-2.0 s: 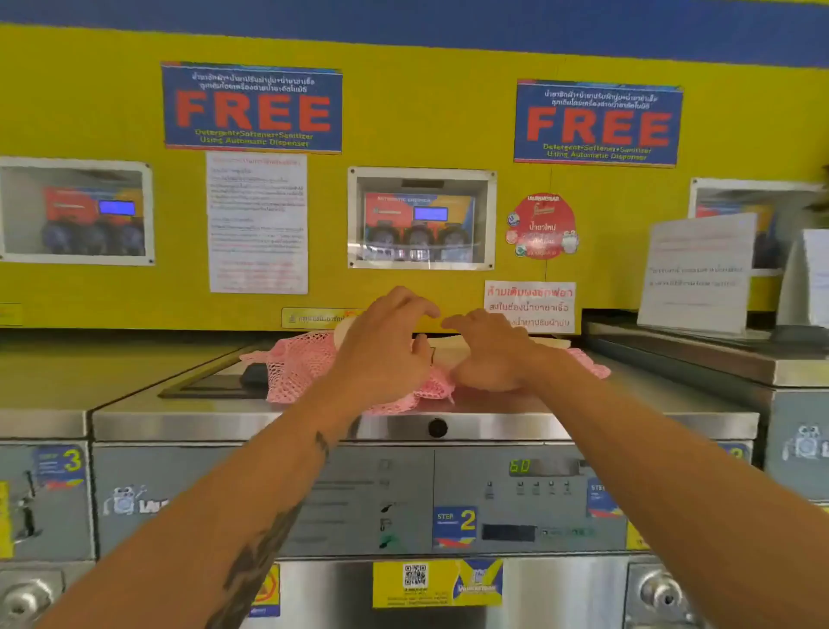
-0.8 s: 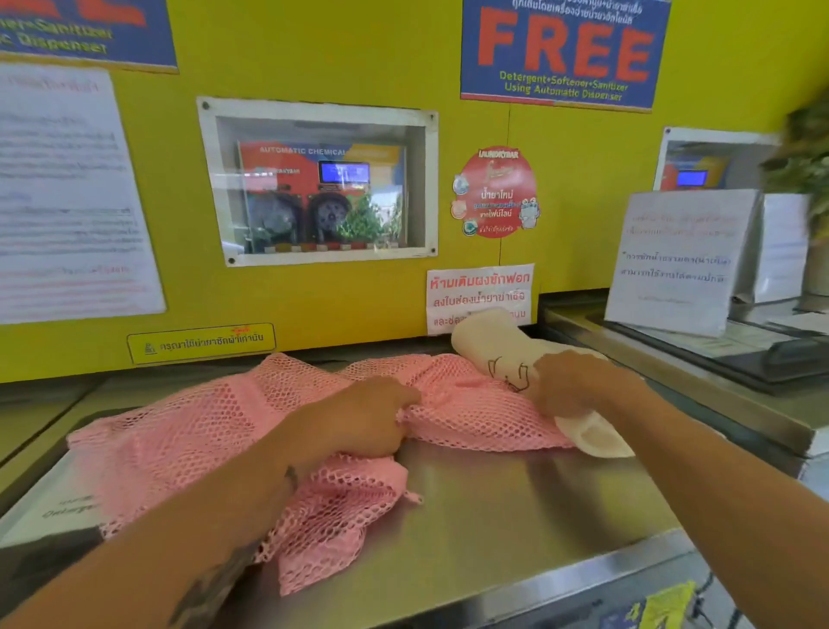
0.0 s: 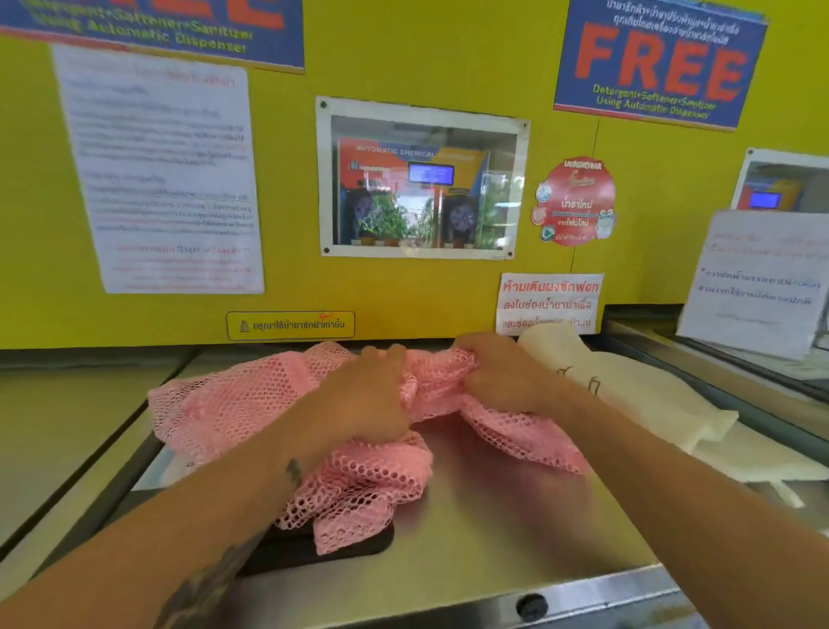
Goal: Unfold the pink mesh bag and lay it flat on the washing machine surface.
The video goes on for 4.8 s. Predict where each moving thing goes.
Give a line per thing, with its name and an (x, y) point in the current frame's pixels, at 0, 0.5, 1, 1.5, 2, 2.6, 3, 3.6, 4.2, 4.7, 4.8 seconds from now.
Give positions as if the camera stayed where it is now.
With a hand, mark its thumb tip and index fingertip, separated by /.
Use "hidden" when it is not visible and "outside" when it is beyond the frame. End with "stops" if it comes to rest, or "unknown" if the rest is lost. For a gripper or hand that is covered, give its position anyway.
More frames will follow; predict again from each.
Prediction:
pink mesh bag: (291, 434) (407, 433) (400, 437) (348, 433) (337, 417) (312, 389) (324, 351) (379, 369) (353, 439) (323, 454) (298, 421)
pink mesh bag: (499, 412) (592, 356) (636, 370) (582, 364) stops
left hand: (403, 415)/(404, 355) (498, 381)/(497, 354) (474, 405)/(448, 360) (352, 414)/(352, 383) (328, 360)/(314, 404) (253, 355)/(244, 319) (128, 326)/(172, 311) (211, 420)/(257, 391) (228, 370)/(209, 370) (215, 349)/(222, 335) (197, 325)/(192, 287)
right hand: (469, 380)/(461, 379) (592, 363)/(594, 349) (565, 360)/(538, 327) (423, 391)/(406, 387) (409, 346)/(403, 340) (446, 342)/(436, 332) (455, 286)/(429, 280) (487, 310)/(463, 270) (398, 335)/(391, 318) (360, 383)/(354, 376) (367, 365)/(369, 365)

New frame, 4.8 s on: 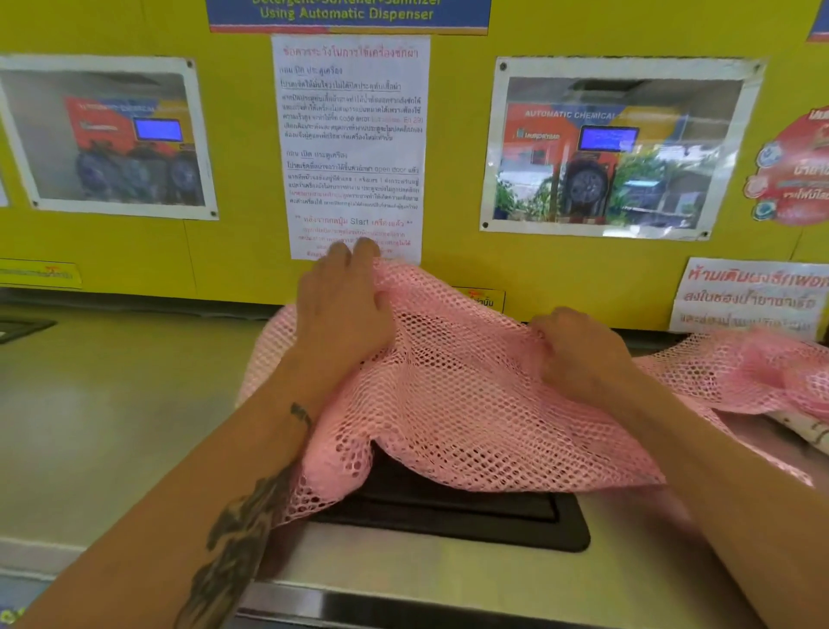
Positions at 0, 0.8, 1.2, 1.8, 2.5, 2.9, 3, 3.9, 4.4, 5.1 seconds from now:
pink mesh bag: (460, 396) (475, 418) (470, 429) (416, 408) (459, 404) (475, 435) (485, 441) (478, 461) (433, 423) (403, 401)
left hand: (380, 292)/(378, 257) (398, 372)/(388, 342) (366, 378)/(342, 399) (224, 347)/(244, 333) (301, 430)/(308, 415) (204, 376)/(255, 353) (257, 356)/(297, 324) (483, 409)/(459, 377) (456, 386)/(423, 348) (428, 372)/(400, 344)
right hand: (533, 349)/(533, 349) (504, 384)/(517, 340) (453, 381)/(445, 347) (422, 387)/(410, 385) (443, 419)/(445, 442) (462, 366)/(456, 382) (476, 349)/(467, 363) (586, 375)/(584, 385) (582, 391)/(555, 377) (560, 364)/(551, 349)

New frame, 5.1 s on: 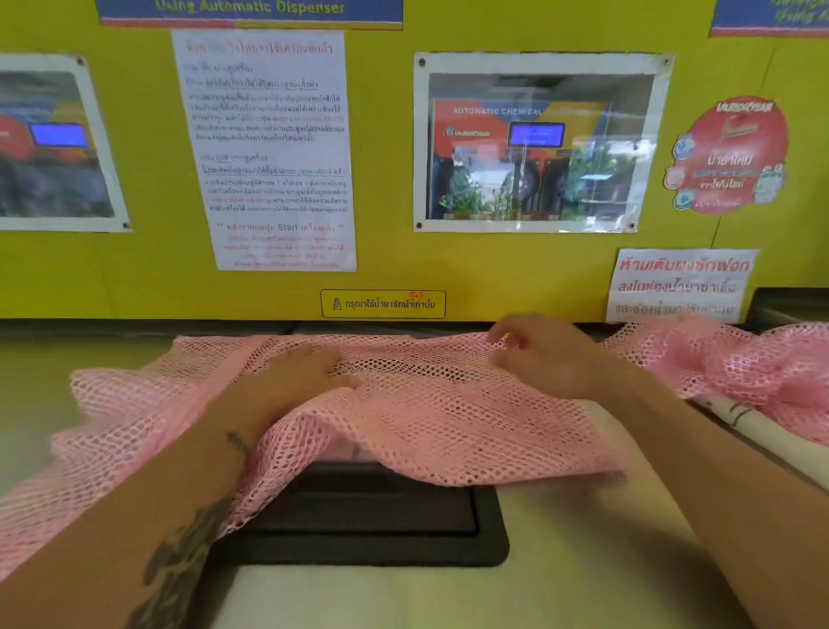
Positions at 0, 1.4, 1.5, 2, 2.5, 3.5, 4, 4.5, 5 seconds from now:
pink mesh bag: (337, 415) (270, 406) (273, 407) (340, 416) (374, 408) (365, 445) (382, 467) (361, 451) (387, 474)
left hand: (363, 382)/(338, 354) (418, 365)/(414, 366) (427, 374)/(418, 384) (403, 358)/(397, 364) (333, 489)/(352, 406) (212, 454)/(176, 434) (305, 470)/(293, 424) (341, 471)/(342, 424) (383, 447)/(372, 408)
right hand: (492, 364)/(486, 350) (532, 395)/(524, 405) (545, 375)/(539, 388) (565, 351)/(550, 346) (492, 388)/(501, 392) (440, 405)/(425, 366) (442, 458)/(416, 399) (442, 538)/(421, 437) (515, 477)/(498, 402)

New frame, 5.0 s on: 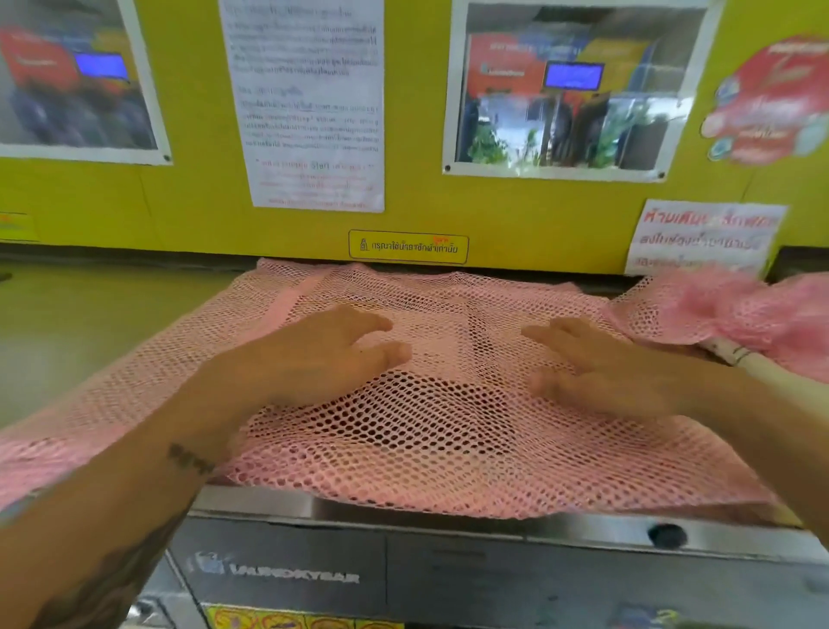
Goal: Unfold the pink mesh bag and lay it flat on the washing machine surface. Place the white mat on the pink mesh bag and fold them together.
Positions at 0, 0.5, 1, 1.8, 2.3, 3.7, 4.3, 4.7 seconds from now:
pink mesh bag: (408, 396) (359, 458) stops
pink mesh bag: (732, 318) (732, 318) outside (764, 254) (609, 326) (592, 364) (500, 360) (545, 322)
left hand: (413, 352)/(400, 328) (448, 359)/(416, 307) (705, 321)/(702, 286) (622, 191)/(638, 173) (482, 266)/(482, 256) (481, 373)/(490, 320) (474, 259)/(486, 256) (442, 263)/(443, 271)
right hand: (528, 382)/(515, 330) (610, 388)/(575, 316) (767, 315)/(730, 295) (745, 242)/(716, 215) (655, 289)/(646, 270) (644, 364)/(621, 357) (610, 318)/(597, 323) (609, 179)/(596, 177)

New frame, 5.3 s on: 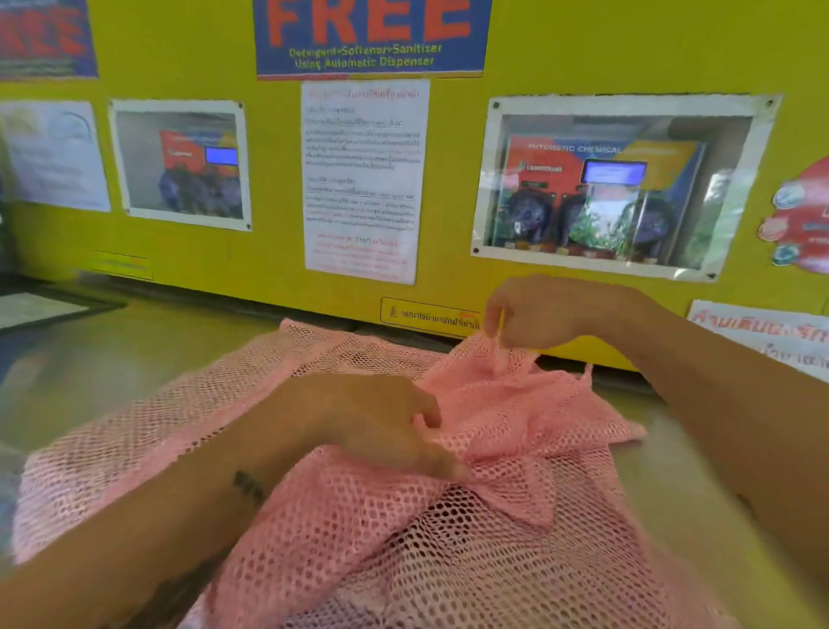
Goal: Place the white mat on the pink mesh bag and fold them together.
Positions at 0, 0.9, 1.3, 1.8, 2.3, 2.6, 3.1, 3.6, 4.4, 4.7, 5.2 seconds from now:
pink mesh bag: (440, 447) (324, 406) (298, 409) (273, 405) (320, 476) (320, 476) (320, 476) (357, 458) (452, 516) (446, 507) (458, 524)
left hand: (468, 474)/(447, 436) (242, 352)/(260, 315) (180, 343)/(168, 311) (113, 508)/(163, 427) (59, 430)/(93, 435) (220, 449)/(251, 418) (457, 463)/(463, 430) (528, 470)/(556, 472) outside/(676, 547) outside/(671, 545) (722, 601)/(635, 526)
right hand: (505, 336)/(492, 332) (374, 279)/(366, 277) (298, 339)/(288, 331) (263, 442)/(267, 437) (256, 402)/(239, 413) (357, 380)/(345, 375) (548, 367)/(530, 361) (477, 383)/(486, 387) (606, 388)/(582, 380) (578, 395)/(588, 397) (590, 394)/(580, 406)

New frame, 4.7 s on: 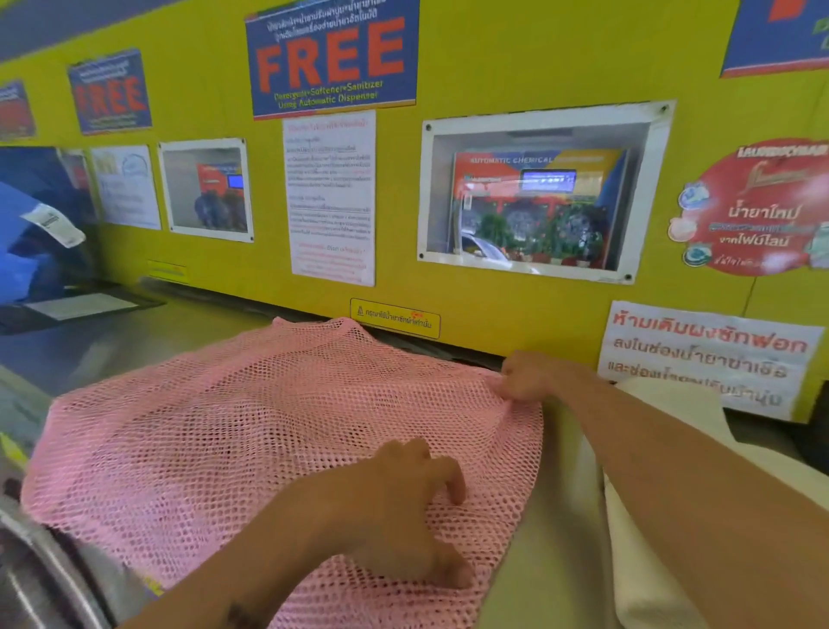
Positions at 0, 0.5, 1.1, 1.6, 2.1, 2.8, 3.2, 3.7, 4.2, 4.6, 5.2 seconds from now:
pink mesh bag: hidden hidden (290, 465) (281, 459) (239, 428) (218, 431) (227, 432) (222, 444) (286, 361) stops
pink mesh bag: (304, 454) (313, 466) (290, 458) (281, 453) (230, 421) (222, 428) (231, 428) (225, 439) (286, 358) stops
white mat: (693, 506) (693, 506) (693, 506) (693, 506) (693, 506) (693, 506) (693, 506) (693, 506) (693, 506) (693, 506) (808, 553)
left hand: (479, 577)/(473, 500) (460, 532)/(447, 482) (452, 516)/(475, 420) (368, 426)/(415, 421) (204, 417)/(200, 425) (158, 361)/(181, 347) (192, 379)/(206, 359) (187, 375)/(187, 363) (251, 329)/(268, 327) (449, 352)/(466, 356) (644, 505)/(680, 491)
right hand: (494, 386)/(509, 390) (501, 386)/(500, 398) (542, 460)/(481, 401) (439, 376)/(421, 354) (333, 280)/(330, 289) (287, 286)/(281, 257) (277, 317)/(278, 309) (269, 348)/(288, 333) (337, 366)/(340, 339) (582, 403)/(566, 363) (767, 505)/(690, 435)

